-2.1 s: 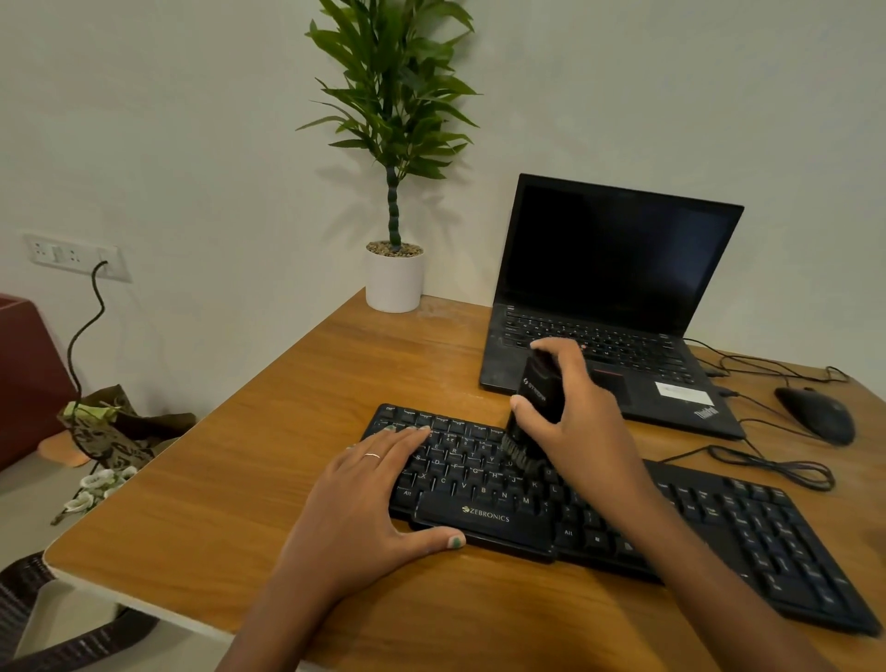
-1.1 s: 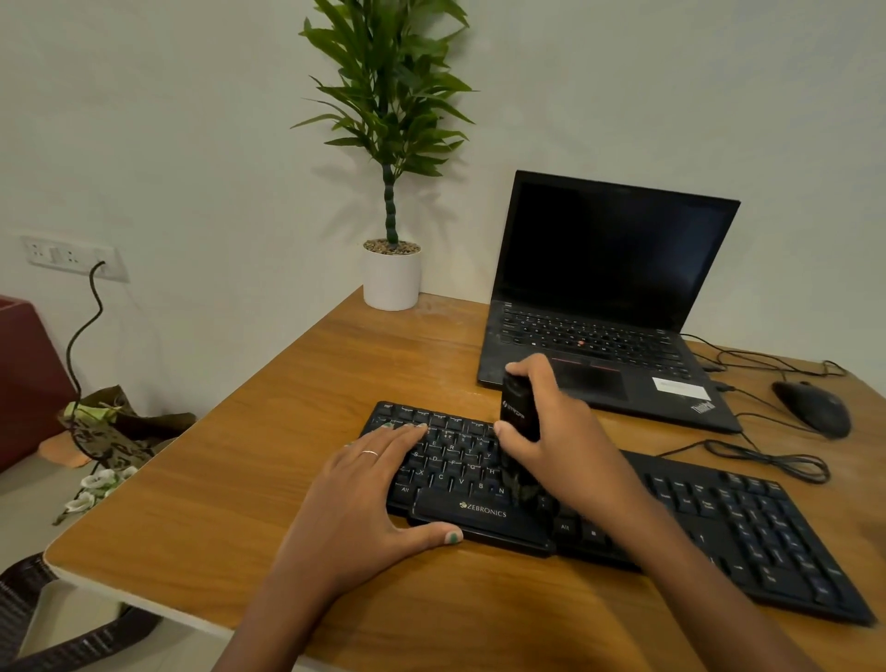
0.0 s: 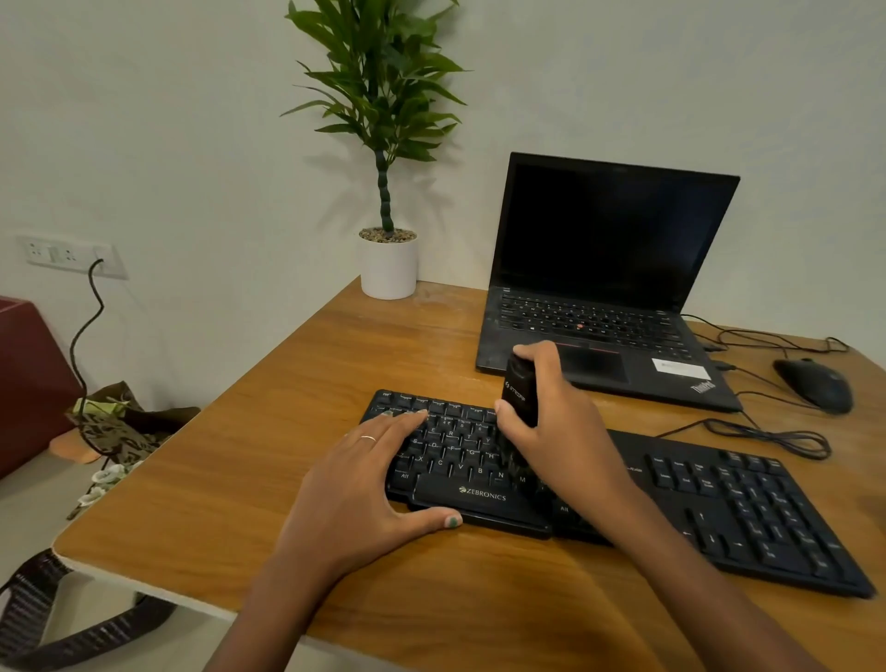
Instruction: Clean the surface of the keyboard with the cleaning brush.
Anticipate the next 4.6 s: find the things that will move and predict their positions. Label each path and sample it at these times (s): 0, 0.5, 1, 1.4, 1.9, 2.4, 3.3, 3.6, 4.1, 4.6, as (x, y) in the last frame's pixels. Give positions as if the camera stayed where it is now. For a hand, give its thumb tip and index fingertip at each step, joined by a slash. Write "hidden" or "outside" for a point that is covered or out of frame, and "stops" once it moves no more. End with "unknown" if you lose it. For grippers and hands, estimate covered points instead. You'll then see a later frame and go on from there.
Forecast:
black cleaning brush: (519, 412) (518, 395) (504, 409) (508, 398) (507, 396) (508, 394) (502, 376) (497, 380) (498, 384) (493, 378)
right hand: (490, 398)/(508, 348) (495, 381)/(514, 336) (482, 386)/(497, 345) (484, 383)/(501, 338) (487, 375)/(496, 337) (486, 378)/(495, 339) (482, 360)/(497, 324) (478, 361)/(491, 324) (478, 365)/(491, 327) (472, 361)/(486, 322)

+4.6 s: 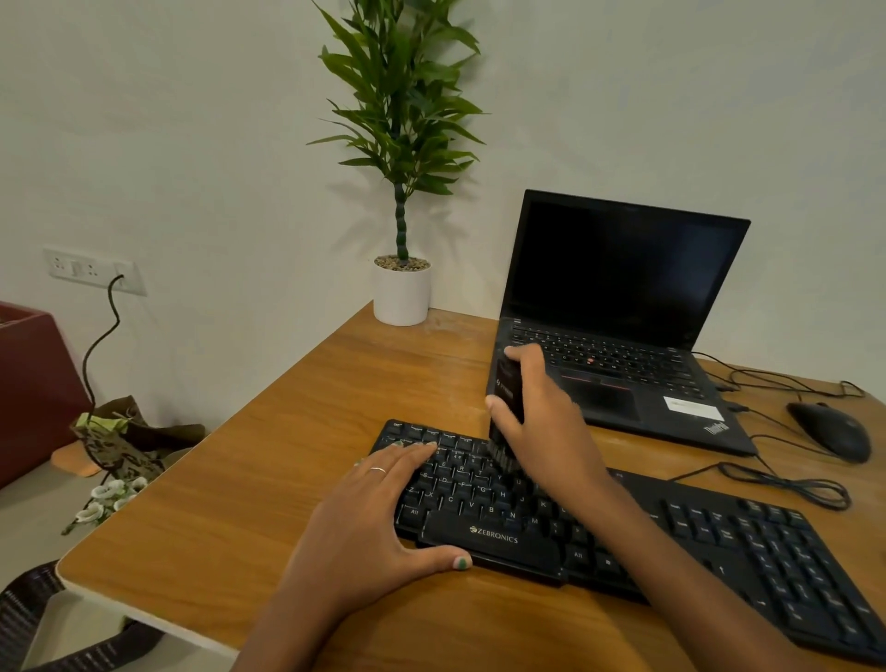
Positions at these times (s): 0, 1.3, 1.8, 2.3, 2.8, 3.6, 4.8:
black cleaning brush: (507, 413) (494, 439) (482, 438) (479, 435) (466, 456) (444, 455) (419, 471)
right hand: (486, 394)/(501, 356) (468, 425)/(486, 381) (456, 421)/(476, 371) (454, 419)/(471, 372) (436, 439)/(451, 385) (415, 441)/(433, 387) (390, 463)/(401, 403)

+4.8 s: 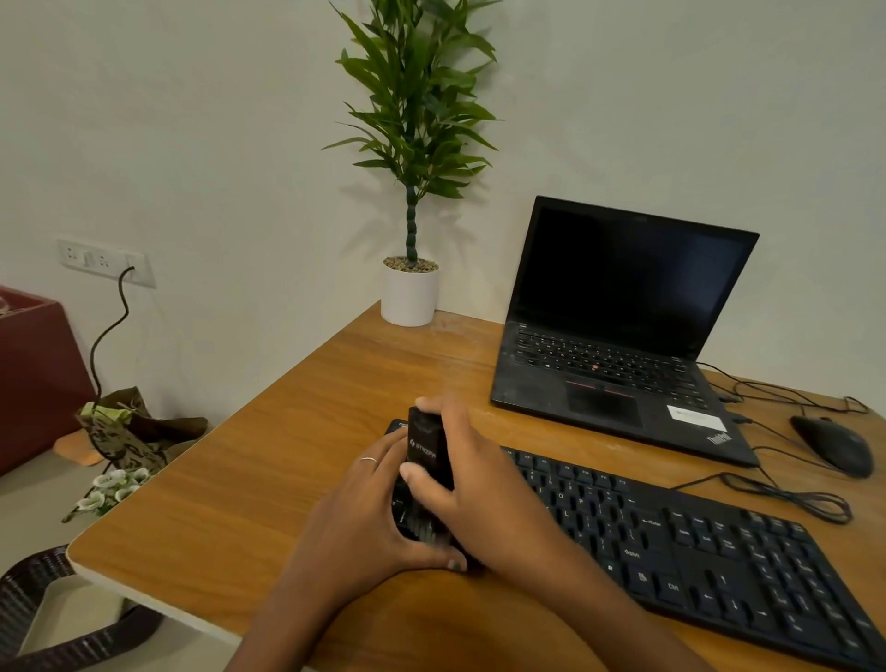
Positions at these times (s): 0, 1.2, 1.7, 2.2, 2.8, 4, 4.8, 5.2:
black cleaning brush: (426, 468) (472, 441) (488, 400) (480, 423) (479, 407) (488, 408) (512, 395) (501, 404)
right hand: (398, 459)/(411, 401) (447, 427)/(461, 377) (466, 388)/(484, 344) (460, 408)/(474, 362) (461, 389)/(476, 349) (469, 395)/(472, 348) (494, 390)/(503, 343) (484, 396)/(493, 348)

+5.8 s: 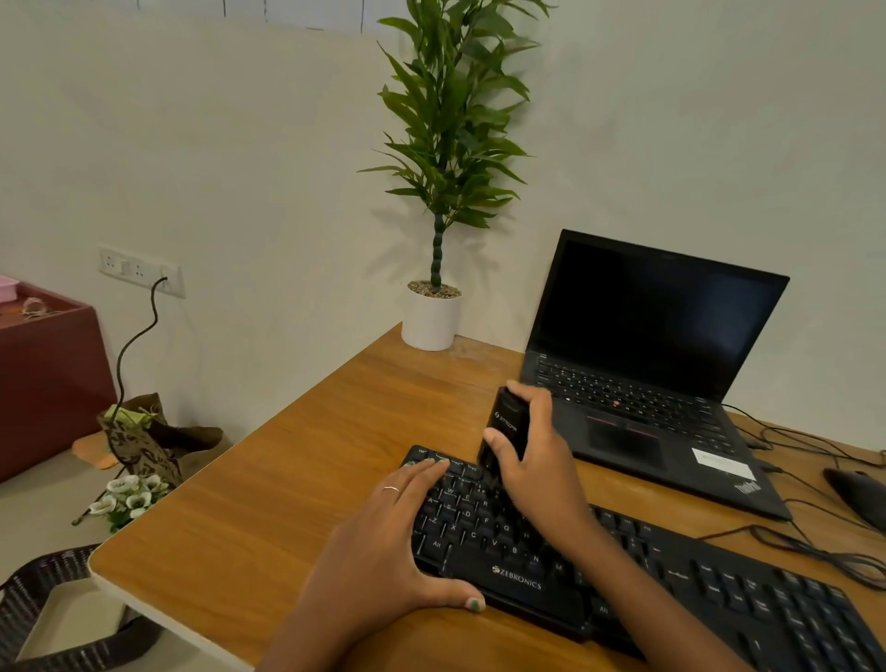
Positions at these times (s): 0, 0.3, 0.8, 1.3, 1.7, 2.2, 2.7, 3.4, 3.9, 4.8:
black cleaning brush: (503, 439) (506, 421) (483, 440) (487, 434) (478, 443) (488, 438) (466, 468) (485, 464) (474, 466) (487, 454)
left hand: (491, 605)/(454, 446) (491, 606)/(452, 446) (490, 603)/(445, 442) (490, 601)/(445, 442) (492, 603)/(446, 442) (489, 599)/(444, 442) (487, 603)/(443, 443) (487, 603)/(443, 444) (490, 601)/(443, 442) (485, 601)/(432, 441)
right hand: (485, 424)/(507, 378) (489, 412)/(511, 367) (466, 425)/(484, 379) (470, 419)/(487, 374) (460, 431)/(476, 384) (467, 424)/(485, 379) (443, 452)/(457, 399) (462, 441)/(475, 392) (452, 455)/(473, 402) (467, 440)/(489, 390)

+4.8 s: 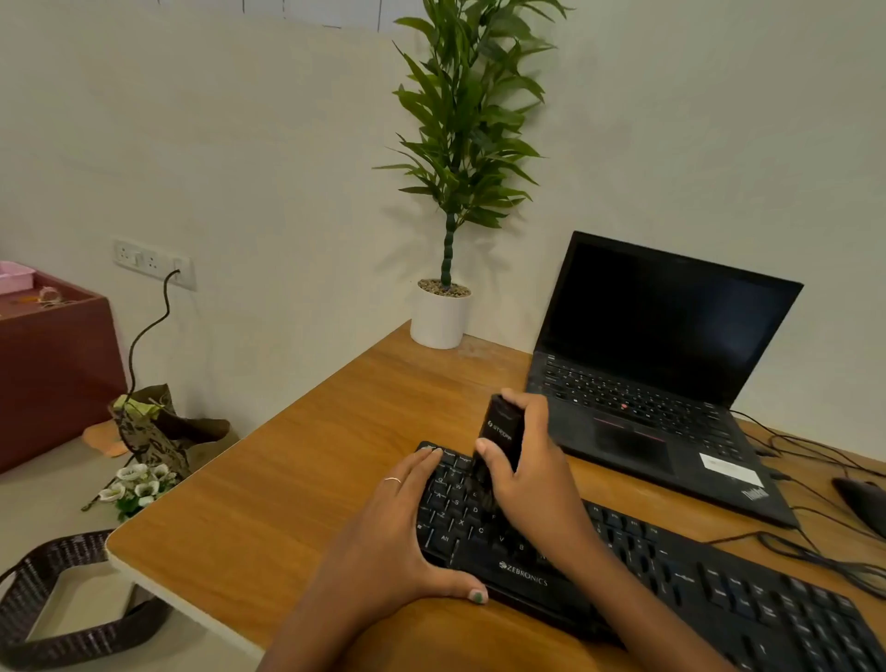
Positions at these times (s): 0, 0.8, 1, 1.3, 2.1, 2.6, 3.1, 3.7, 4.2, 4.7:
black cleaning brush: (496, 450) (464, 468) (466, 465) (456, 472) (476, 433) (475, 440) (475, 398) (473, 406) (487, 408) (472, 417)
right hand: (476, 436)/(499, 387) (443, 449)/(458, 396) (443, 453)/(463, 402) (431, 465)/(450, 408) (457, 415)/(475, 371) (455, 423)/(470, 378) (460, 378)/(481, 343) (458, 401)/(470, 356) (472, 407)/(481, 360) (457, 410)/(471, 363)

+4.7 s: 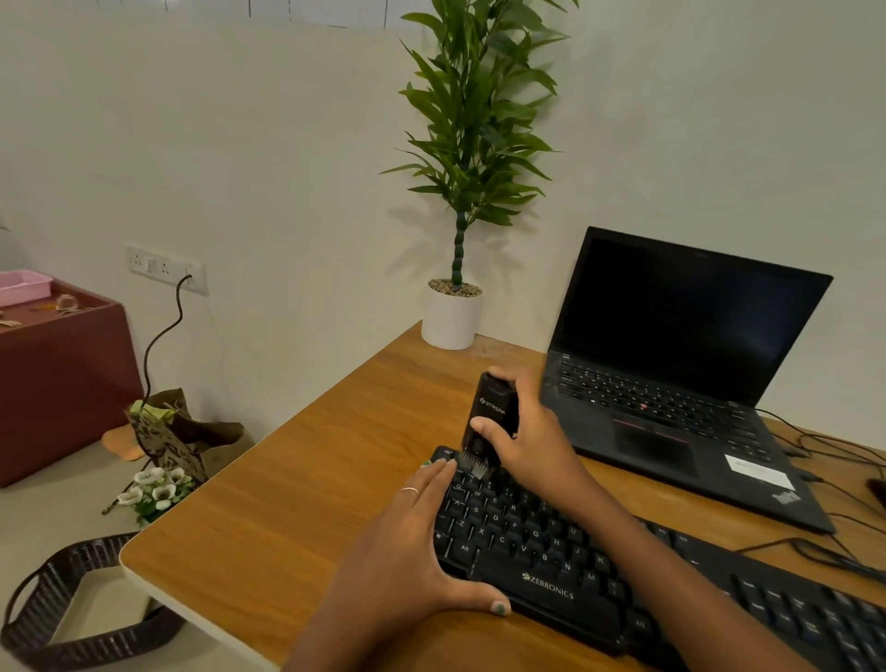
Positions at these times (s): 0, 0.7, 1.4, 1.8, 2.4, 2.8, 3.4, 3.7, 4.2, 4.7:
black cleaning brush: (489, 423) (479, 405) (487, 430) (481, 435) (472, 440) (465, 449) (470, 456) (463, 465) (454, 468) (472, 459)
left hand: (513, 602)/(454, 443) (512, 602)/(453, 443) (511, 595)/(440, 438) (513, 597)/(439, 438) (514, 594)/(431, 437) (512, 592)/(430, 438) (508, 594)/(424, 440) (508, 594)/(427, 439) (510, 597)/(444, 448) (508, 591)/(422, 433)
right hand: (473, 415)/(486, 368) (462, 402)/(471, 354) (468, 419)/(485, 370) (460, 425)/(473, 376) (450, 429)/(470, 377) (445, 435)/(456, 379) (447, 440)/(463, 384) (441, 450)/(453, 389) (429, 459)/(447, 397) (445, 452)/(461, 393)

